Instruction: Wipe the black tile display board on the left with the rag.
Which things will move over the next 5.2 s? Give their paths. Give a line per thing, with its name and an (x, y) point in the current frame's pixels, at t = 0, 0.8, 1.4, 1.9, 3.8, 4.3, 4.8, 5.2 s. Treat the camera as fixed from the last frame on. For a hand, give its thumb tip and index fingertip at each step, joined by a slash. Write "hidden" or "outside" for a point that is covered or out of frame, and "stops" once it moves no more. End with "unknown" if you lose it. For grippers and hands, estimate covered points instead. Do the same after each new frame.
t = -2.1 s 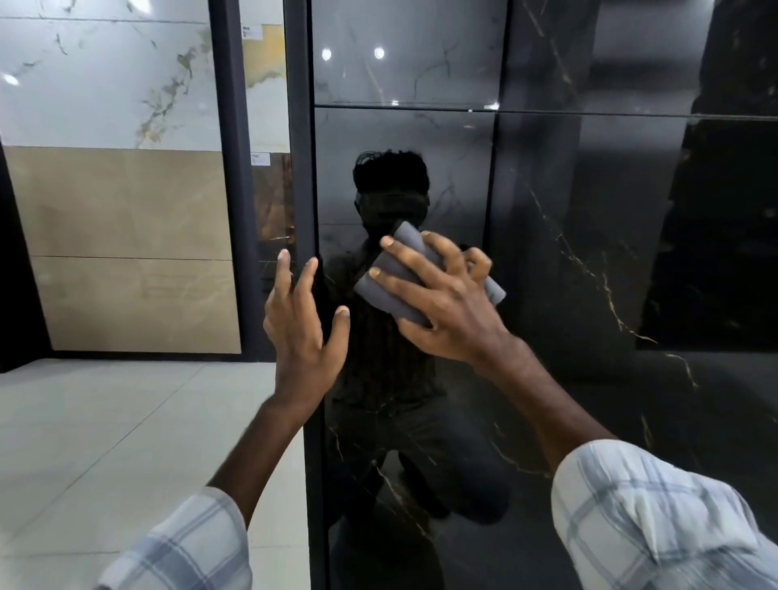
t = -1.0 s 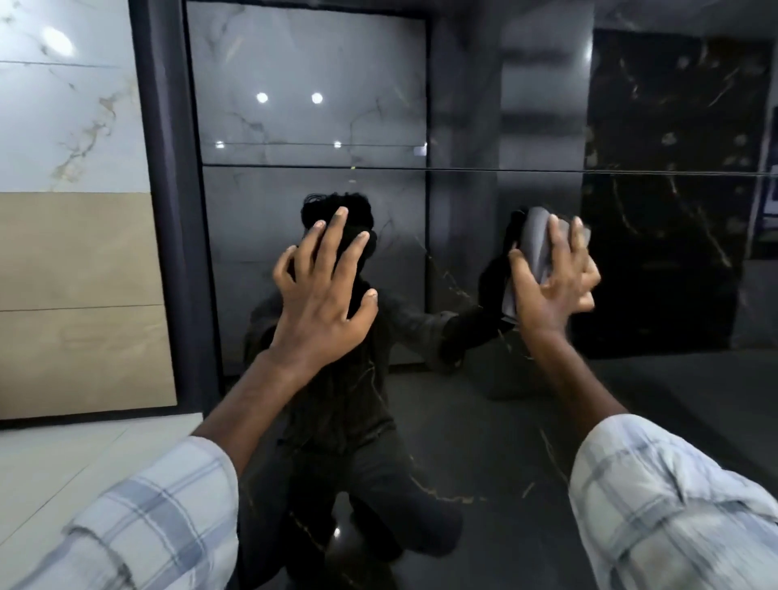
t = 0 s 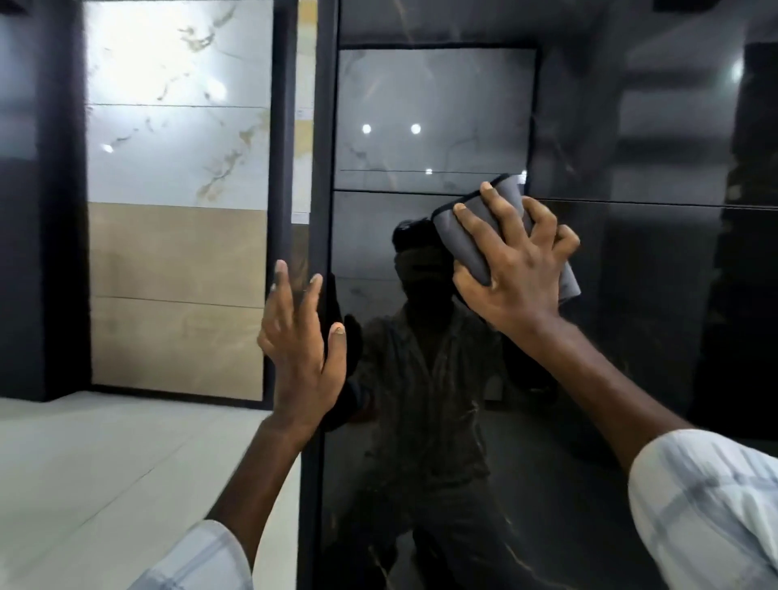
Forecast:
grey folded rag: (498, 237) (372, 288) (400, 227) (376, 415) hidden (481, 588) (559, 554) (547, 495)
left hand: (333, 321)/(312, 275) (313, 370)/(308, 331) (316, 377)/(309, 339) (303, 478)/(300, 436) unknown
right hand: (464, 259)/(466, 208) (353, 323)/(335, 271) (378, 256)/(370, 206) (353, 444)/(338, 405) unknown

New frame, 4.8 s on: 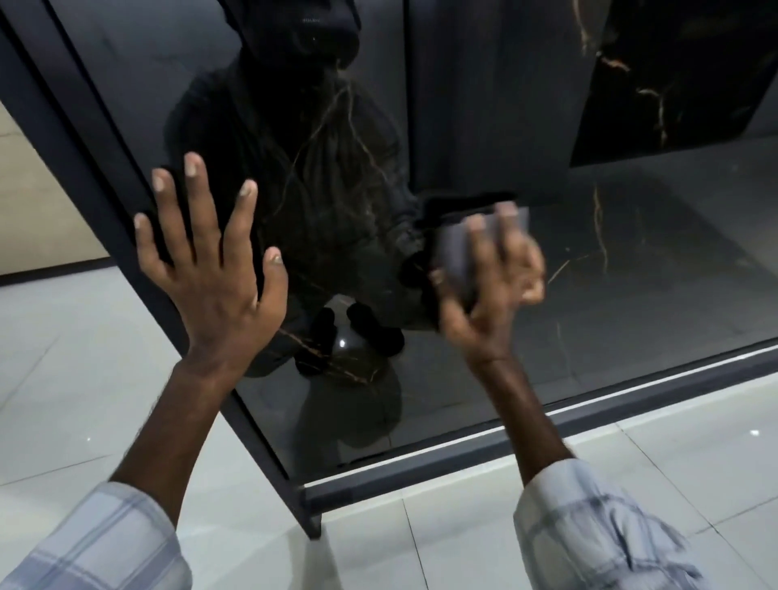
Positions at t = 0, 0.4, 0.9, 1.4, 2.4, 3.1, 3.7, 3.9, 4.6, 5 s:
grey folded rag: (477, 255) (463, 191) (651, 206) (534, 320) (514, 397) (573, 125) (671, 237) (617, 325) (659, 396) outside
left hand: (264, 242)/(235, 182) (286, 241)/(266, 183) (460, 251)/(464, 188) (454, 317)/(463, 273) (423, 367)/(445, 325) (477, 292)/(496, 252) (491, 200)/(496, 157) (495, 201)/(496, 160) (490, 241)/(505, 213) (640, 75)/(639, 103)
right hand: (446, 267)/(477, 216) (428, 210)/(458, 142) (633, 210)/(681, 202) (495, 317)/(547, 298) (545, 382)/(530, 400) (528, 157)/(586, 84) (682, 220)/(729, 225) (641, 304)/(654, 323) (685, 353)/(677, 361) outside

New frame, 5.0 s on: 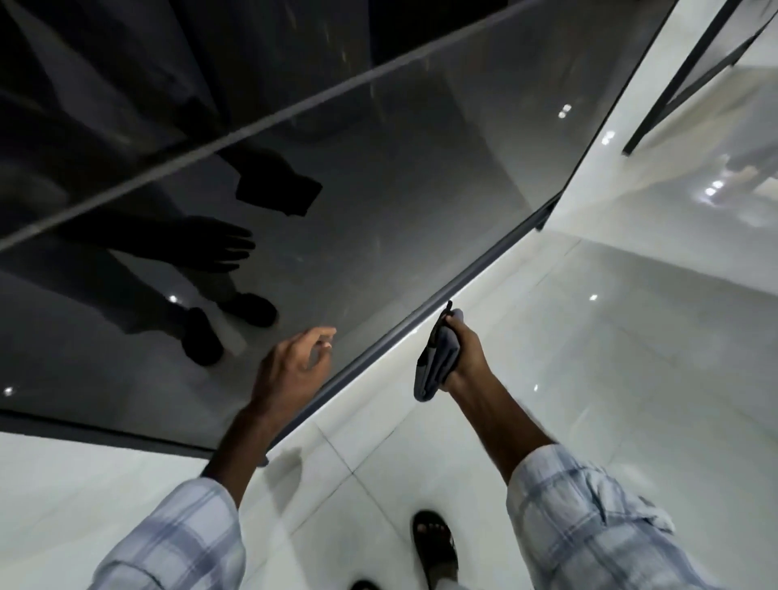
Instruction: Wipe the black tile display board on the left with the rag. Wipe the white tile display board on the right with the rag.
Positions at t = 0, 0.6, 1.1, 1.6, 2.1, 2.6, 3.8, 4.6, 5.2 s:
grey folded rag: (436, 356) (708, 205) outside outside outside outside outside outside outside
left hand: (323, 346)/(331, 331) (514, 89)/(503, 81) outside outside outside outside outside outside outside
right hand: (445, 319)/(435, 329) (742, 137)/(707, 144) outside outside outside outside outside outside outside

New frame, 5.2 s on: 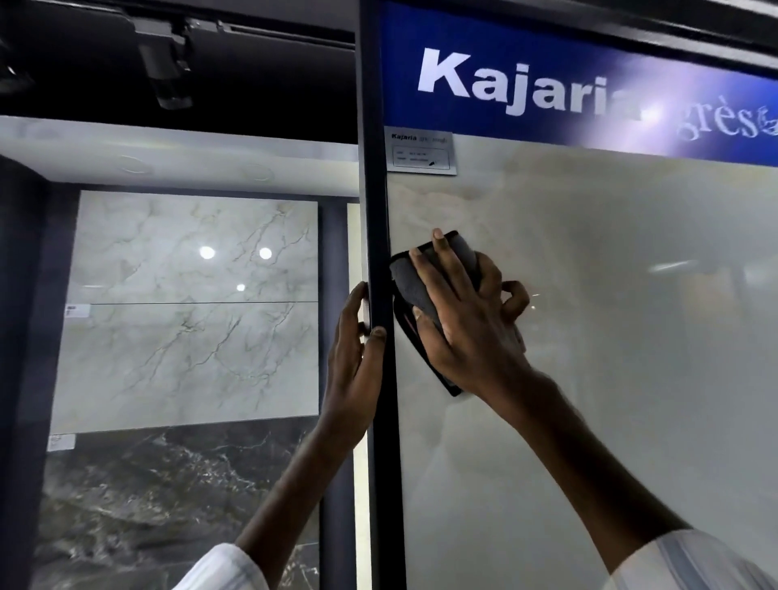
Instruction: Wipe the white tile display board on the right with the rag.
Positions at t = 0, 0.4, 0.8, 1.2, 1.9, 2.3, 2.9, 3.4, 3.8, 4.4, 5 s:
grey folded rag: (435, 298) (429, 256) (429, 227) (434, 313) (446, 473) (442, 400) outside outside outside outside outside
left hand: (378, 326)/(363, 284) (384, 337)/(363, 291) (385, 360)/(365, 313) (389, 406)/(367, 353) (382, 496)/(363, 443) (398, 515)/(366, 458) (411, 571)/(375, 502) (411, 571)/(377, 501) (413, 581)/(386, 510) (411, 577)/(371, 516) (415, 580)/(389, 516)
right hand: (420, 313)/(422, 253) (407, 264)/(416, 210) (405, 232)/(417, 179) (413, 320)/(421, 265) (417, 498)/(435, 433) (419, 417)/(442, 359) outside outside outside outside outside

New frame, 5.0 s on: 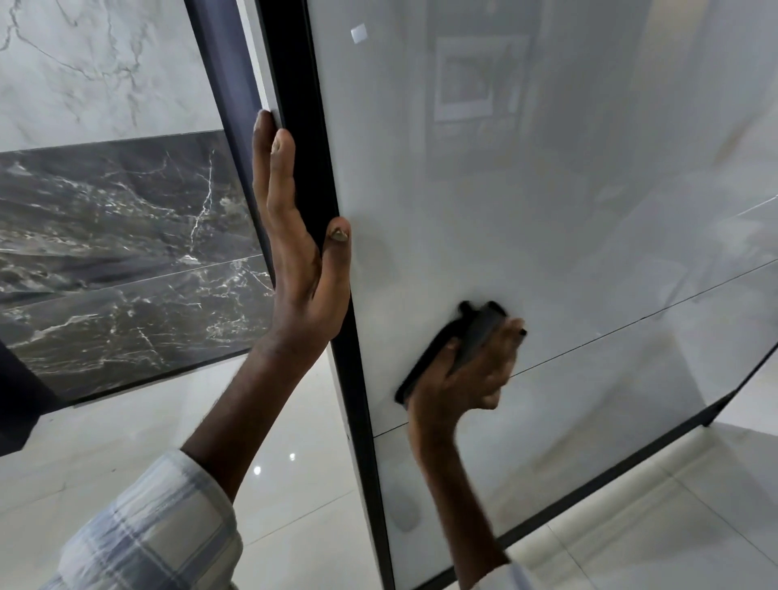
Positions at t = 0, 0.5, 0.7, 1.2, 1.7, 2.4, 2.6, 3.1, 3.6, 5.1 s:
grey folded rag: (459, 347) (414, 369) (507, 347) (424, 367) (553, 131) outside outside outside hidden hidden
left hand: (353, 201)/(309, 133) (347, 202)/(291, 143) (333, 199)/(258, 155) (355, 204)/(262, 161) (341, 102)/(288, 20) outside outside outside outside outside
right hand: (456, 336)/(506, 318) (399, 382)/(418, 332) (492, 341)/(529, 308) (400, 397)/(407, 340) (499, 147)/(545, 69) (456, 15)/outside outside outside unknown

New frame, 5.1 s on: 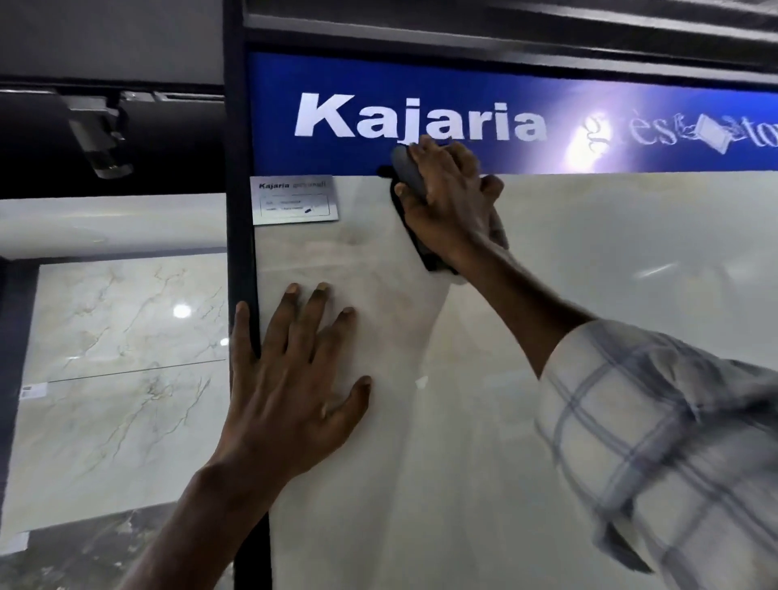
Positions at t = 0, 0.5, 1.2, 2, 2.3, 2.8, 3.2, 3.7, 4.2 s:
grey folded rag: (432, 204) (472, 214) (425, 261) (481, 315) (483, 411) (505, 525) outside outside outside
left hand: (358, 375)/(335, 310) (368, 380)/(353, 324) (373, 407)/(362, 350) (384, 481)/(374, 421) (381, 481)/(371, 430) (369, 583)/(359, 528) outside/(361, 546) outside/(361, 545) outside
right hand: (393, 192)/(407, 150) (439, 199)/(456, 155) (395, 285)/(387, 226) (442, 320)/(451, 278) (455, 418)/(465, 376) (481, 529)/(494, 488) outside/(476, 589) outside outside

